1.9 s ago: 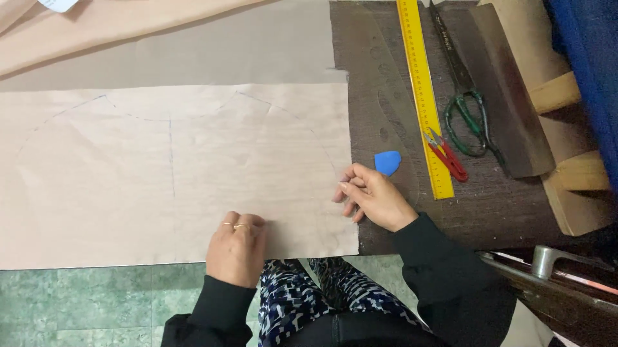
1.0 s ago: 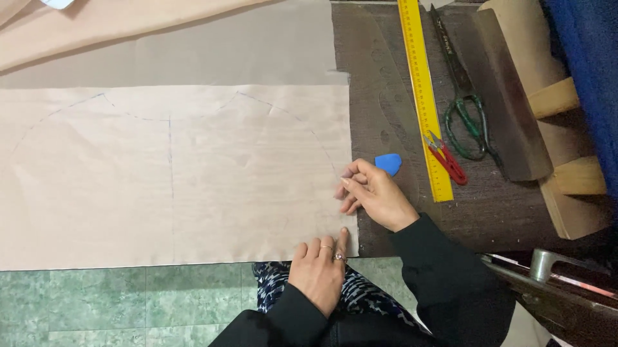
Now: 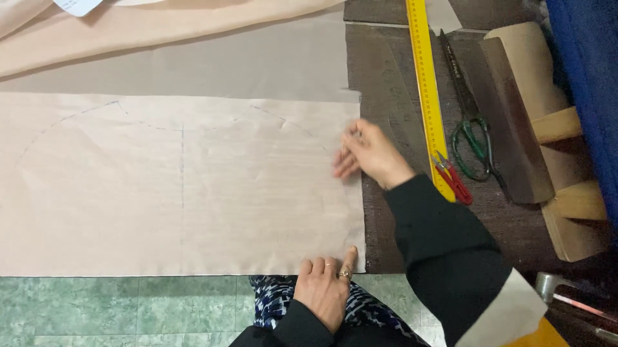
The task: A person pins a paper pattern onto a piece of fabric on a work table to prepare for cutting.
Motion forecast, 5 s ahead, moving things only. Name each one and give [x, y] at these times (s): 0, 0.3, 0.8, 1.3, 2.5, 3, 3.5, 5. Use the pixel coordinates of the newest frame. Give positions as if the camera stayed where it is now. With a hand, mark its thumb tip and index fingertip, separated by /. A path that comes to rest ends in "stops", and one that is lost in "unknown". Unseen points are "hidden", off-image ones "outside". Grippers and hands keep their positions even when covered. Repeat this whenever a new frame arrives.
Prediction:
sewing needle with white thread: [344, 135] [384, 21] [359, 186] [349, 201] [347, 190] [362, 109] [355, 193] [353, 180]
right hand: [344, 135]/[342, 139] [381, 31]/[378, 36] [359, 192]/[348, 195] [349, 208]/[356, 206] [349, 195]/[355, 192] [367, 112]/[369, 115] [359, 196]/[367, 202] [356, 181]/[371, 187]

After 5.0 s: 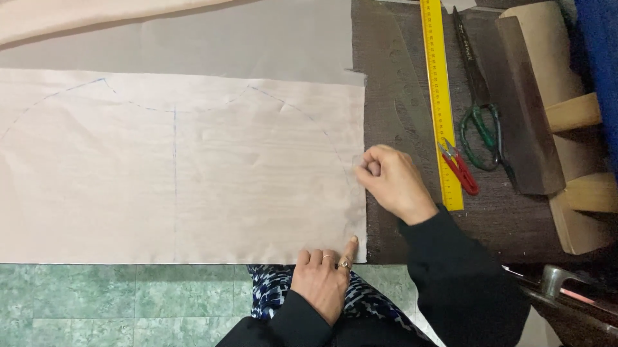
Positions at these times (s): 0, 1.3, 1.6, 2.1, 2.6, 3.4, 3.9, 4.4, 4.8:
sewing needle with white thread: [356, 168] [372, 81] [376, 65] [382, 38] [390, 12] [383, 68] [390, 158] [365, 178] [354, 174]
left hand: [342, 271]/[353, 238] [340, 273]/[352, 238] [340, 274]/[352, 238] [340, 274]/[352, 238] [341, 273]/[352, 238] [340, 273]/[352, 239] [312, 252]/[325, 228] [347, 283]/[362, 254] [349, 287]/[364, 258]
right hand: [359, 169]/[375, 176] [377, 84]/[385, 95] [381, 67]/[387, 77] [386, 39]/[392, 51] [395, 14]/[403, 28] [384, 67]/[387, 91] [378, 172]/[377, 157] [368, 191]/[362, 178] [360, 191]/[352, 173]

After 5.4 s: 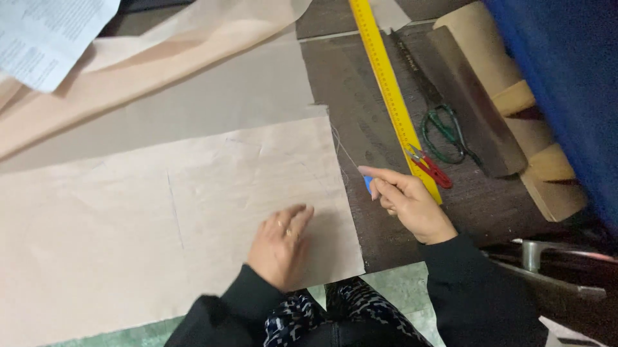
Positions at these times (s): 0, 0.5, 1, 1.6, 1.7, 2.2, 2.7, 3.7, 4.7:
sewing needle with white thread: [361, 170] [410, 172] [411, 213] [374, 247] [376, 243] [376, 256] [369, 253] [393, 262] [349, 216]
left hand: [303, 240]/[313, 207] [363, 110]/[363, 108] [287, 153]/[284, 147] [200, 259]/[196, 249] [194, 267]/[205, 252] [137, 248]/[152, 228] [289, 210]/[315, 177] [296, 178]/[309, 141] [287, 252]/[309, 228]
right hand: [375, 181]/[359, 166] [433, 155]/[443, 102] [411, 216]/[398, 203] [371, 253]/[368, 236] [373, 254]/[370, 243] [376, 261]/[371, 260] [371, 257]/[366, 255] [395, 264]/[387, 260] [351, 224]/[351, 227]

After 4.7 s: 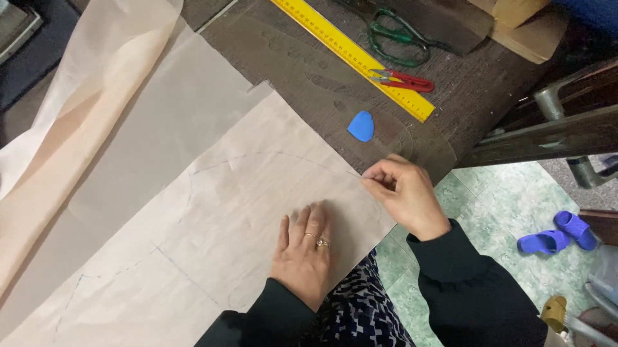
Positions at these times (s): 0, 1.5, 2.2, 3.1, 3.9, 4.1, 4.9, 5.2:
sewing needle with white thread: [358, 175] [362, 182] [349, 187] stops
left hand: [321, 245]/[328, 211] [305, 234]/[298, 223] [328, 225]/[341, 195] [327, 226]/[343, 196] [337, 230]/[349, 199] stops
right hand: [365, 182]/[367, 185] [367, 190]/[369, 192] [359, 195]/[358, 195] stops

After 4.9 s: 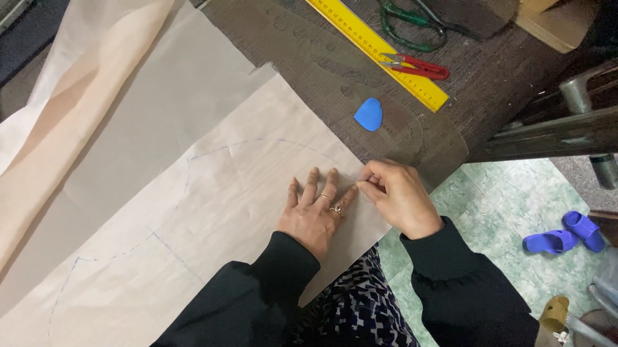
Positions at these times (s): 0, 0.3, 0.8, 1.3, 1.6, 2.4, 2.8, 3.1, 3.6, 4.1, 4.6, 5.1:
sewing needle with white thread: [355, 182] [356, 182] [354, 181] [351, 179] [352, 179] [348, 177] stops
right hand: [364, 183]/[359, 182] [365, 185]/[360, 184] [363, 185]/[359, 184] [360, 183]/[357, 180] [359, 185]/[357, 182] [354, 181]/[354, 179] stops

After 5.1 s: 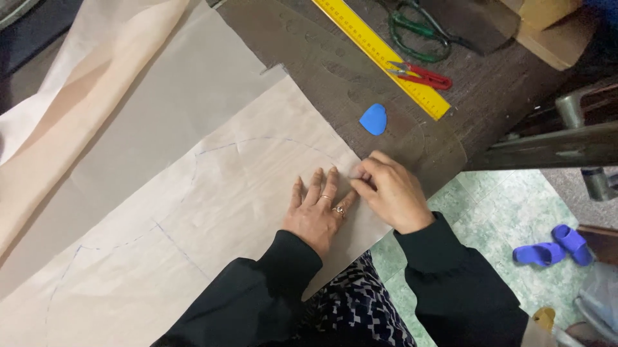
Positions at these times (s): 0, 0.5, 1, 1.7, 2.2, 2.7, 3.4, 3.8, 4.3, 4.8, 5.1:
sewing needle with white thread: [349, 179] [334, 167] [328, 166] [311, 141] [284, 126] [277, 147] [286, 164] [291, 146] [263, 89] [291, 134] [308, 166]
left hand: [342, 224]/[353, 193] [340, 225]/[353, 202] [339, 223]/[355, 201] [337, 221]/[356, 197] [338, 221]/[355, 198] [340, 228]/[339, 211] [403, 220]/[383, 198] [399, 221]/[378, 197] stops
right hand: [355, 185]/[358, 179] [339, 170]/[341, 166] [332, 162]/[335, 159] [317, 143]/[313, 140] [288, 127]/[285, 130] [281, 147]/[282, 148] [293, 166]/[300, 163] [293, 145]/[301, 144] [264, 87]/[270, 89] [294, 120]/[294, 134] [334, 164]/[328, 168]

